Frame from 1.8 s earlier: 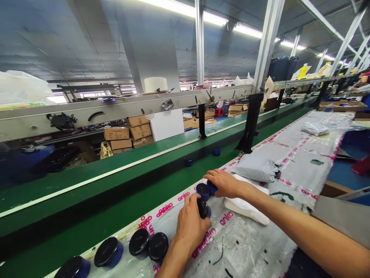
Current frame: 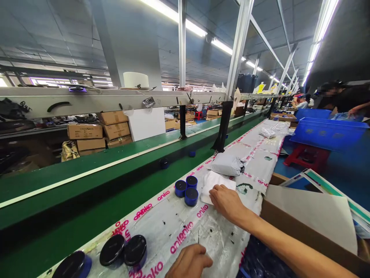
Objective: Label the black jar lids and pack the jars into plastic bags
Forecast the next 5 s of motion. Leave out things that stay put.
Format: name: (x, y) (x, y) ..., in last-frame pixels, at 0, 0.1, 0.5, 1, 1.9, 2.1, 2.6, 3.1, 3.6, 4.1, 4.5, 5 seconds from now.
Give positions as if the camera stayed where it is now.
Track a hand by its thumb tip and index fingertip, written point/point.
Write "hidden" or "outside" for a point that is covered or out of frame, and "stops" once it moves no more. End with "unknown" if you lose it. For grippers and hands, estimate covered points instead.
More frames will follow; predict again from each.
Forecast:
blue jar with black lid: (135, 252) (135, 252) (135, 252) (135, 252) (135, 252) (135, 252) (135, 252) (135, 252) (135, 252) (135, 252) (139, 262) (140, 265)
small clear plastic bag: hidden hidden (221, 190) (218, 196) (135, 233) (135, 223) (135, 236) (137, 245) (143, 255) (141, 239) (143, 240) (141, 243)
right hand: (212, 195)/(213, 199) (215, 191)/(214, 197) (217, 187)/(218, 193) (223, 185)/(225, 188) (148, 228)/(144, 228) (143, 217)/(141, 219) (148, 237)/(144, 241) (156, 253)/(149, 262) (160, 257)/(157, 266) (156, 245)/(150, 251) (157, 247)/(149, 252) (153, 255)/(151, 264)

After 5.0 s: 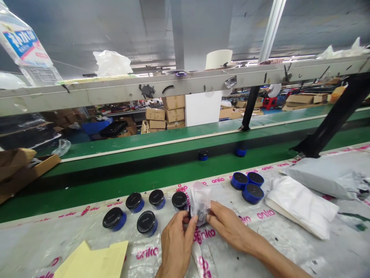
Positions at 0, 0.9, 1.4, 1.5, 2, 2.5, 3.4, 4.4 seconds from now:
small clear plastic bag: (200, 202) (196, 206) (197, 211) (192, 212) (202, 226) (196, 212) (199, 218) (201, 223)
left hand: (194, 217)/(192, 218) (188, 212)/(190, 214) (189, 210)/(188, 218) (187, 212)/(189, 214) (186, 214)/(186, 213) (189, 210)/(187, 209) (197, 224)/(194, 223) (192, 229)/(181, 211)
right hand: (209, 215)/(207, 220) (206, 199)/(199, 199) (203, 203)/(206, 207) (206, 205)/(208, 207) (212, 204)/(204, 206) (205, 203)/(197, 199) (218, 239)/(198, 214) (211, 236)/(202, 212)

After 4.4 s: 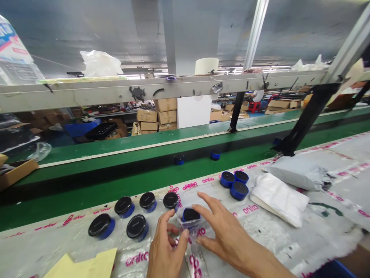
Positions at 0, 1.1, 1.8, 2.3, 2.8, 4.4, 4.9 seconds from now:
blue jar with black lid: (190, 219) outside hidden hidden hidden hidden hidden
small clear plastic bag: (190, 223) outside hidden hidden hidden hidden hidden
small clear plastic bag: hidden hidden (277, 189) (227, 209) (179, 214) (162, 194) (167, 193)
left hand: (182, 229)/(171, 213) (0, 261)/outside unknown

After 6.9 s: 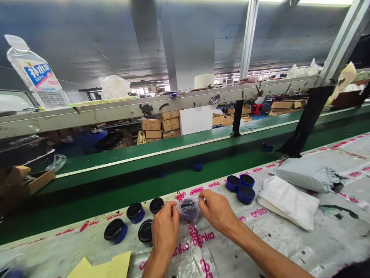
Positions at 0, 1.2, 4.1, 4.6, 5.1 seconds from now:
blue jar with black lid: (188, 209) (160, 234) hidden hidden hidden
small clear plastic bag: (188, 208) (160, 232) hidden hidden hidden
small clear plastic bag: hidden hidden hidden (276, 191) (241, 210)
right hand: (202, 198)/(199, 203) (178, 232)/(179, 230) (276, 193)/(274, 195) (278, 192)/(275, 193) (236, 211)/(237, 216)

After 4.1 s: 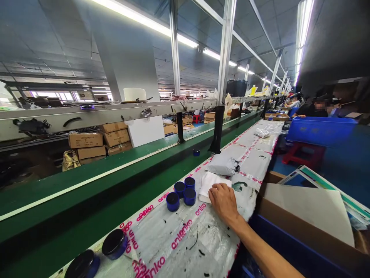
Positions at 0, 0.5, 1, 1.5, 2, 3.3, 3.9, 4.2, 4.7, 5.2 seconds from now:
small clear plastic bag: hidden (210, 190) (180, 227) outside outside outside outside outside outside outside
right hand: (210, 191)/(209, 193) (211, 190)/(210, 191) (175, 232)/(179, 234) outside outside outside outside outside outside outside

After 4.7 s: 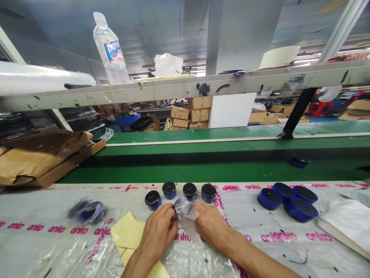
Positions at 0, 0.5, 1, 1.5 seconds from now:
small clear plastic bag: (188, 212) (188, 205) (183, 202) (185, 219)
left hand: (171, 222)/(176, 222) (179, 215)/(177, 199) (181, 214)/(178, 213) (175, 211)/(175, 224)
right hand: (198, 220)/(192, 219) (199, 222)/(190, 211) (196, 223)/(190, 220) (192, 205)/(192, 209)

